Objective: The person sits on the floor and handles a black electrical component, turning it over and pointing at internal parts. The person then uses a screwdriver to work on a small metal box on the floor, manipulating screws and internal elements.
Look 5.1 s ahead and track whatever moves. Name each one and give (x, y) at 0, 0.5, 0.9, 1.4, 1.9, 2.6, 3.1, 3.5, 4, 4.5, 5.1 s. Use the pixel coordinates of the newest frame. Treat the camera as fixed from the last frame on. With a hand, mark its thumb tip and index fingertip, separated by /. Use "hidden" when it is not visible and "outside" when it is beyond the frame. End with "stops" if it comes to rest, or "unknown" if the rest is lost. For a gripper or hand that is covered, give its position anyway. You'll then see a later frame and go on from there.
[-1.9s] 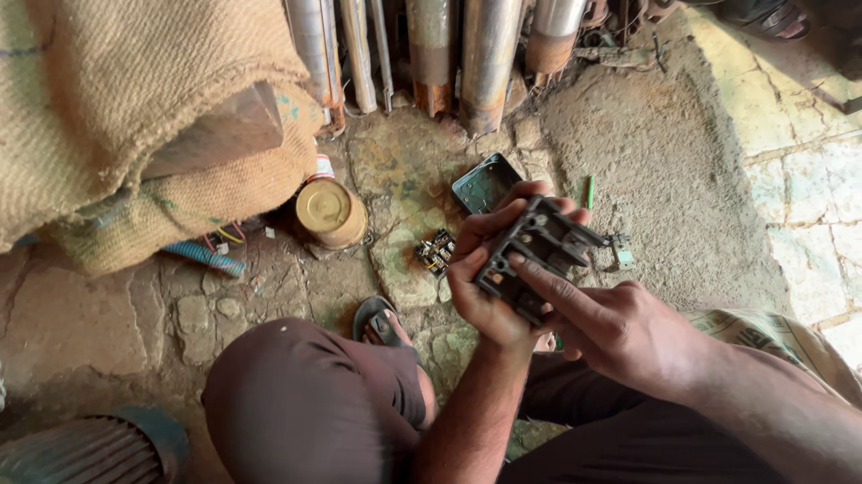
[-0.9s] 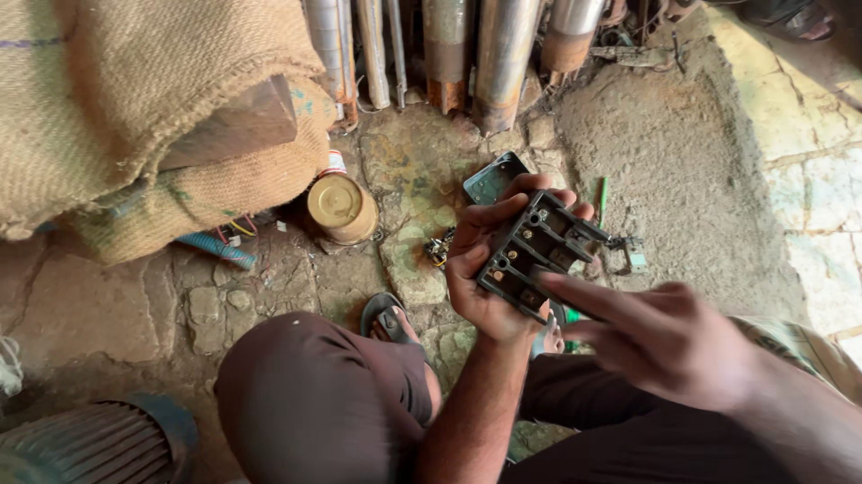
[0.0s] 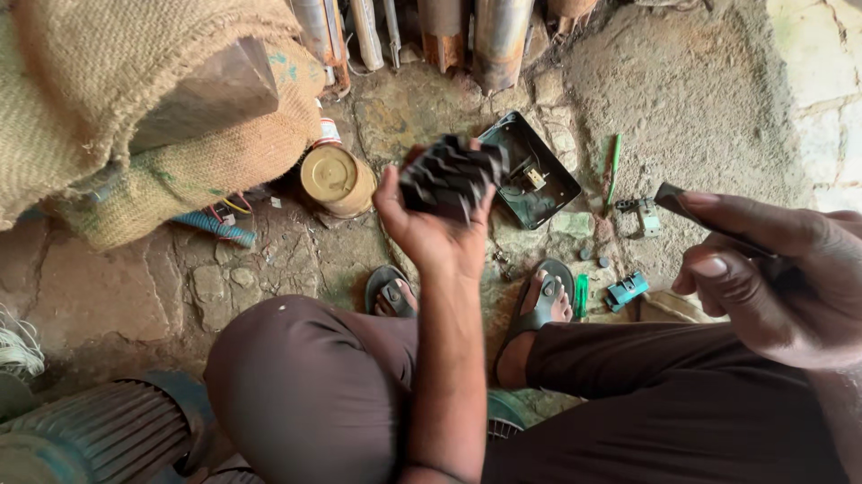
black plastic terminal block: (453, 179) (463, 167) (454, 162) (435, 156) (436, 150) (442, 148) (423, 150) (419, 141) (400, 137) (399, 139) (416, 140)
flat metal file blade: (711, 222) (701, 223) (697, 225) (700, 215) (700, 209) (672, 196) (556, 236) (545, 241) (535, 245) (529, 248) (529, 248)
left hand: (392, 167)/(421, 141) (396, 174)/(452, 146) (397, 174)/(457, 137) (376, 173)/(442, 135) (377, 164)/(446, 126) (388, 167)/(444, 129) (368, 170)/(424, 130) (365, 176)/(407, 125) (346, 173)/(389, 122) (342, 175)/(385, 122) (358, 171)/(408, 117)
right hand: (704, 253)/(703, 201) (688, 247)/(690, 201) (686, 248)/(692, 203) (699, 250)/(703, 202) (692, 250)/(689, 196) (690, 228)/(666, 181) (565, 258)/(546, 213) (551, 262)/(535, 223) (510, 272)/(501, 256) (496, 288)/(493, 285) (498, 192)/(500, 182)

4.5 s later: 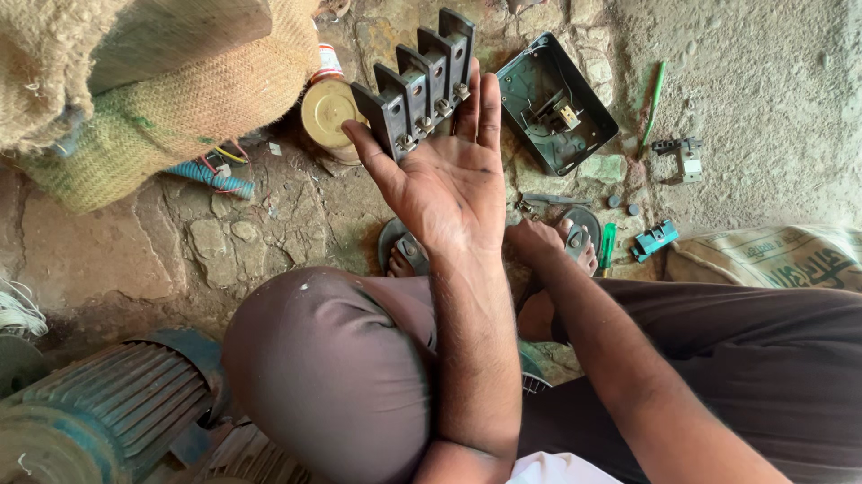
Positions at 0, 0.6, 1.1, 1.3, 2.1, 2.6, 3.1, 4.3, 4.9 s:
black plastic terminal block: (418, 86) (451, 116) (798, 224) (842, 207) (768, 211) (781, 209) (792, 202) (819, 197) (798, 214)
left hand: (348, 136)/(398, 64) (368, 132)/(428, 57) (533, 139)/(630, 97) (574, 159)/(651, 117) (615, 173)/(677, 144) (601, 167)/(668, 139) (611, 175)/(664, 141) (642, 179)/(674, 136) (594, 164)/(674, 136)
right hand: (516, 245)/(512, 241) (524, 142)/(526, 129) (764, 138)/(792, 116) (724, 197)/(766, 188) (727, 203)/(735, 190) (754, 206)/(729, 188) (716, 203)/(722, 200) (743, 177)/(841, 160) (756, 181)/(732, 173)

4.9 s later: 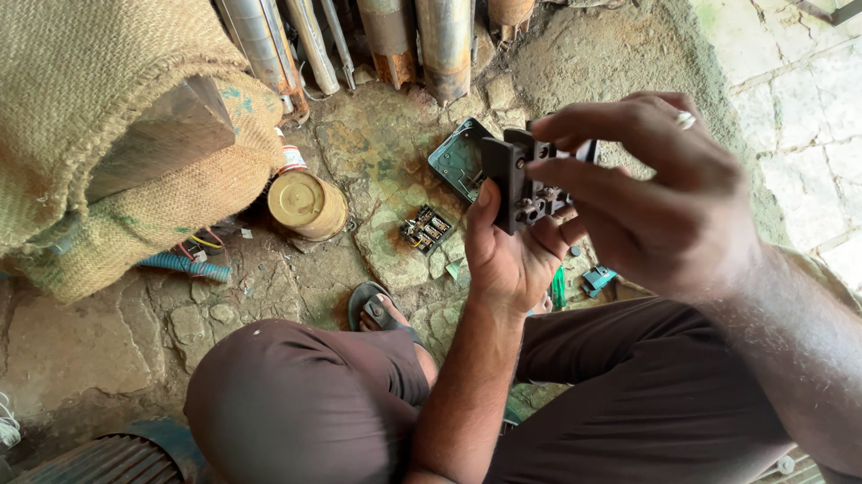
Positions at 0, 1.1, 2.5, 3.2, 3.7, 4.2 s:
black plastic terminal block: (531, 177) (525, 168) (459, 273) (459, 286) (441, 290) (441, 290)
left hand: (483, 189)/(541, 163) (469, 179)/(547, 157) (480, 273)/(427, 261) (475, 277)/(428, 259) (403, 111)/(398, 130) (356, 105)/(355, 109)
right hand: (562, 177)/(539, 172) (544, 191)/(508, 155) (619, 154)/(581, 119) (594, 155)/(563, 126) (504, 286)/(493, 273) (433, 437)/(443, 438)

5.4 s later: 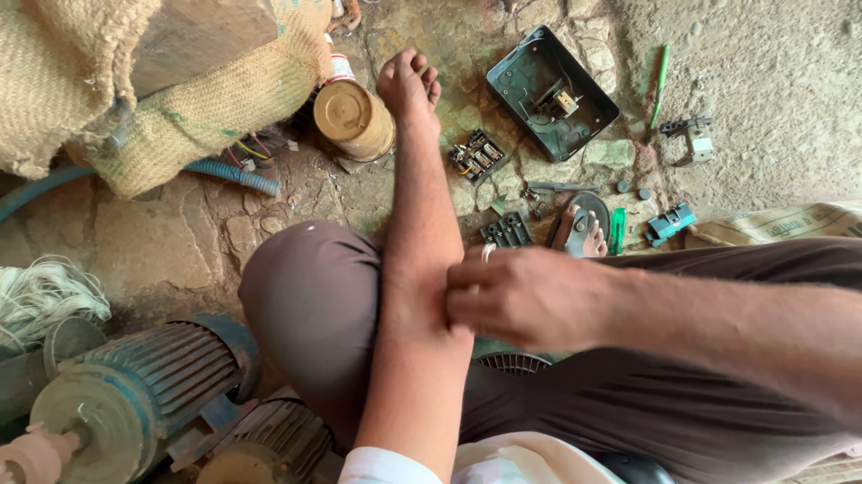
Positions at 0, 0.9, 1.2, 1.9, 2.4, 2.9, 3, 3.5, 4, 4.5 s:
dark open metal box: (551, 94) (551, 94) (551, 94) (551, 94) (551, 94) (532, 96) (532, 96) (545, 81) (543, 78) (518, 75)
left hand: (413, 53)/(411, 53) (412, 99)/(412, 102) (412, 100)/(413, 102) (422, 104)/(422, 108) (477, 80)/(480, 87) (480, 64)/(483, 71) (481, 63)/(483, 69) (531, 44)/(516, 33) (551, 40)/(547, 10) (557, 20)/(538, 14)
right hand: (463, 335)/(459, 320) (473, 336)/(460, 320) (481, 391)/(456, 373) (508, 274)/(512, 268) (604, 108)/(601, 102) (570, 151)/(549, 143) (572, 152)/(538, 151) (549, 81)/(546, 83) (638, 64)/(631, 60) (629, 137)/(624, 136)

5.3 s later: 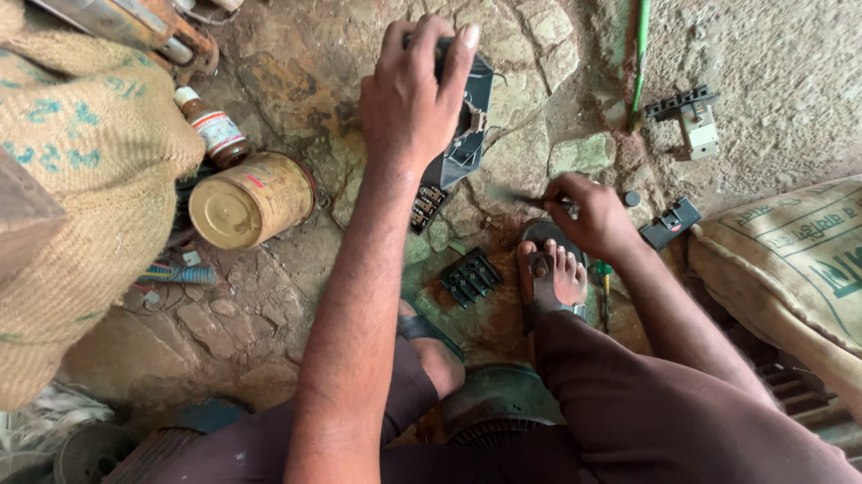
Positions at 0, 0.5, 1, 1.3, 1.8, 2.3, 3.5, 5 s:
flat metal file blade: (525, 200) (524, 178) (533, 176) (537, 180) (554, 187) hidden hidden hidden
dark open metal box: (459, 116) (462, 124) (466, 130) (474, 125) (496, 177) (505, 201) (505, 185) (504, 187)
left hand: (468, 40)/(447, 43) (488, 58)/(464, 58) (512, 68)/(492, 62) (524, 111)/(501, 78) (508, 151)/(514, 118) (565, 150)/(553, 147) (551, 132)/(538, 141) (548, 132)/(530, 141)
right hand: (551, 207)/(550, 198) (552, 210)/(537, 184) (546, 195)/(545, 179) (550, 189)/(553, 183) (562, 201)/(558, 187) (529, 245)/(516, 217) (510, 242)/(505, 204) (509, 249)/(498, 201)

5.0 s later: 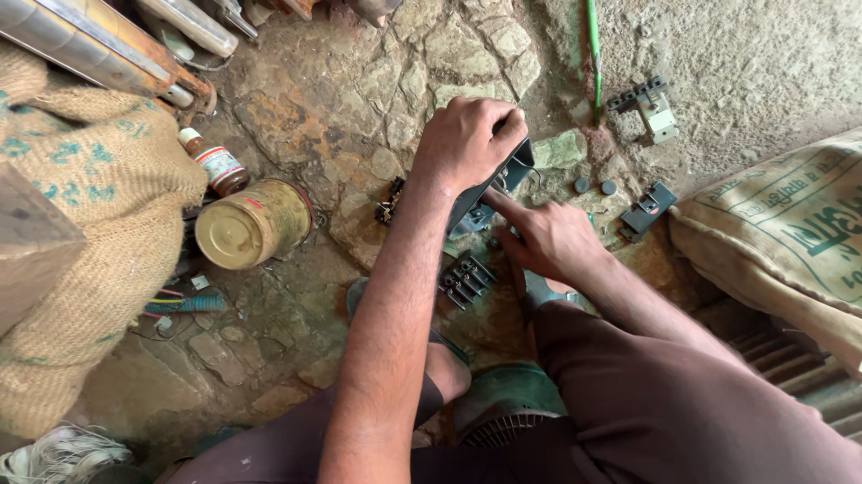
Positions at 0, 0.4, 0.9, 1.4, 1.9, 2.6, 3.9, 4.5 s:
right hand: (501, 232)/(486, 187) (491, 223)/(479, 178) (498, 226)/(491, 185) (509, 235)/(496, 187) (513, 243)/(493, 196) (519, 231)/(515, 186) (501, 221)/(488, 193) (512, 231)/(490, 196)

